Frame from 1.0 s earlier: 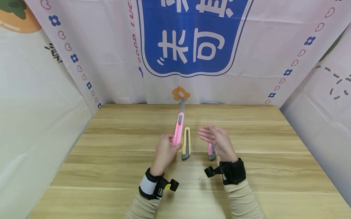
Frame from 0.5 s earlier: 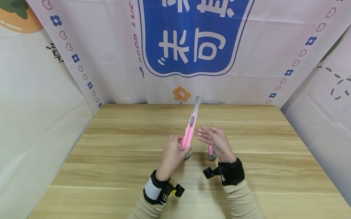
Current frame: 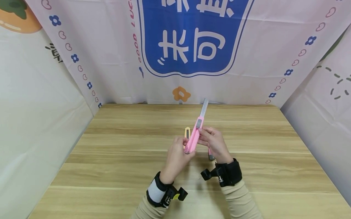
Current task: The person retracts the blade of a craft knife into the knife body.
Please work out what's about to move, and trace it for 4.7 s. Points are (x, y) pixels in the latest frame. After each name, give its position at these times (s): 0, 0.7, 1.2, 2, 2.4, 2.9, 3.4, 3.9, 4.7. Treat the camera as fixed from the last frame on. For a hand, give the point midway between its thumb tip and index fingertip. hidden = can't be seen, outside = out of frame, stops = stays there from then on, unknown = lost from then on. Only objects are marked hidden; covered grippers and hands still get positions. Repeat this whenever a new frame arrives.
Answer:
pink craft knife: (195, 134) (200, 133) (201, 134) (206, 140) stops
left hand: (187, 147) (192, 146) (193, 152) (194, 158) stops
right hand: (194, 129) (198, 128) (199, 127) stops

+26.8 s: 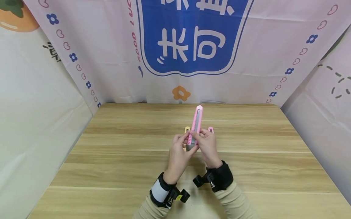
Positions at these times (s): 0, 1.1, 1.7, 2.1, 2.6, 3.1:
pink craft knife: (196, 127) (172, 129) (163, 139) stops
left hand: (189, 139) (168, 140) (160, 149) (160, 151) (160, 152) (159, 150)
right hand: (187, 130) (197, 124) (203, 122) (205, 122) (207, 121) (208, 122)

